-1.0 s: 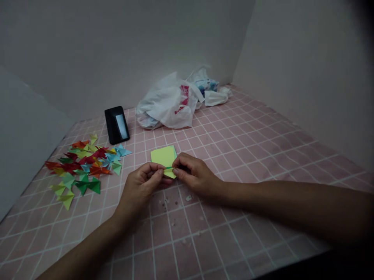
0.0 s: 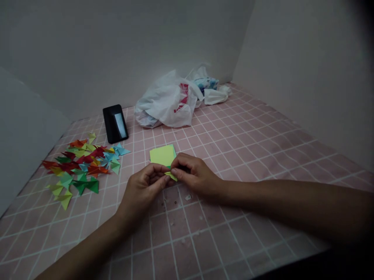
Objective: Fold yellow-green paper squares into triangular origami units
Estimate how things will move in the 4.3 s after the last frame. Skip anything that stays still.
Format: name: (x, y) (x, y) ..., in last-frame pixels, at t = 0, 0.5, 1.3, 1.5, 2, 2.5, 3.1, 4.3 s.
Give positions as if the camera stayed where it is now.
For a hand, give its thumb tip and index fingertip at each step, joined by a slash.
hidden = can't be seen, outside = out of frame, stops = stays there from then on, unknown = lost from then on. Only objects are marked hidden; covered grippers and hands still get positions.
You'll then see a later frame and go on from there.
left hand: (172, 177)/(168, 172) (172, 176)/(167, 173) (165, 170)/(161, 172) (165, 170)/(162, 171) (165, 170)/(163, 168) (163, 170)/(164, 175) stops
right hand: (173, 171)/(174, 177) (173, 173)/(175, 179) (167, 177)/(168, 174) (168, 173)/(169, 174) (172, 173)/(170, 168) (171, 170)/(173, 173) stops

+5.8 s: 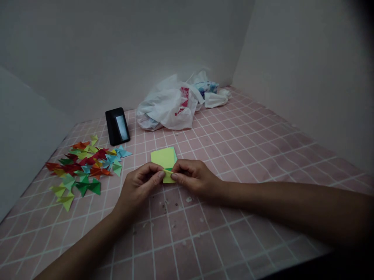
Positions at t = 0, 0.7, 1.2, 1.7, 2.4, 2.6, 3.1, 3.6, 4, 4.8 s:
small folded yellow-green paper: (168, 177) (170, 184) (171, 185) (171, 188) (172, 187) (168, 182) (168, 177) (169, 181) (169, 180) (171, 184)
left hand: (163, 173)/(164, 176) (168, 176)/(167, 178) (169, 177)/(168, 179) (170, 178)/(168, 181) (170, 179)/(167, 180) (167, 174)/(164, 177) (167, 176)/(165, 178) (164, 174)/(163, 180) (167, 176)/(166, 181) (171, 175)/(164, 187)

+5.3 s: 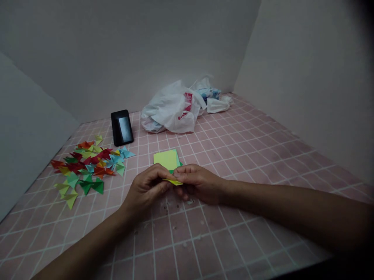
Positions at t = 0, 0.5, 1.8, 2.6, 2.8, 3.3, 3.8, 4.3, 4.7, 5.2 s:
left hand: (172, 183)/(175, 181) (172, 179)/(167, 186) (172, 181)/(170, 173) (169, 181)/(166, 178) (169, 180)/(166, 179) (165, 181)/(166, 183) (165, 180)/(166, 180) (170, 180)/(165, 173) (171, 177)/(171, 177) (172, 178)/(169, 178)
right hand: (171, 177)/(176, 185) (174, 180)/(181, 185) (175, 179)/(177, 179) (178, 176)/(177, 179) (178, 176)/(176, 181) (177, 171)/(178, 175) (173, 178)/(177, 180) stops

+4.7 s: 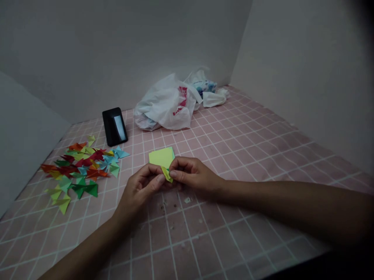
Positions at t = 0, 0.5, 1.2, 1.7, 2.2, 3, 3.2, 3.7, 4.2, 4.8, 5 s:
left hand: (165, 176)/(166, 177) (167, 177)/(163, 178) (169, 177)/(162, 177) (169, 177)/(161, 177) (171, 177)/(164, 178) (169, 176)/(165, 179) (170, 177)/(164, 178) (171, 178)/(164, 179) (171, 179)/(165, 180) (170, 181)/(164, 186) (170, 181)/(163, 185)

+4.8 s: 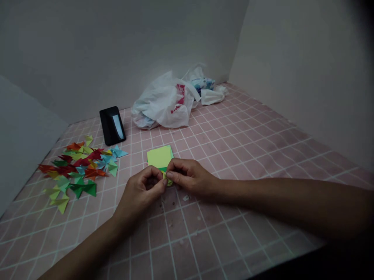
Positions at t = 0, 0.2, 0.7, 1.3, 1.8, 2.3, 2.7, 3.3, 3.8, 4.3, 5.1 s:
small folded yellow-green paper: (167, 179) (167, 178) (165, 177) (166, 175) (166, 175) (166, 172) (166, 172) (166, 170) (164, 173) (165, 175) (165, 177)
left hand: (168, 179)/(162, 184) (168, 179)/(161, 183) (168, 177)/(160, 181) (165, 173)/(163, 176) (168, 176)/(162, 178) (169, 175)/(165, 178) (167, 175)/(164, 177) stops

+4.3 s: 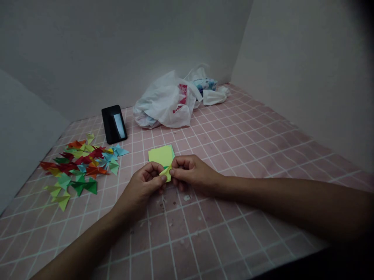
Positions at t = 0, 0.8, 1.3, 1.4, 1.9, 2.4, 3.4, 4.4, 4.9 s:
right hand: (169, 174)/(176, 177) (170, 174)/(177, 177) (170, 177)/(172, 173) (171, 176)/(173, 172) (172, 174)/(171, 171) (172, 174)/(170, 171) (171, 174)/(171, 171) (172, 176)/(170, 174) (172, 175)/(168, 174)

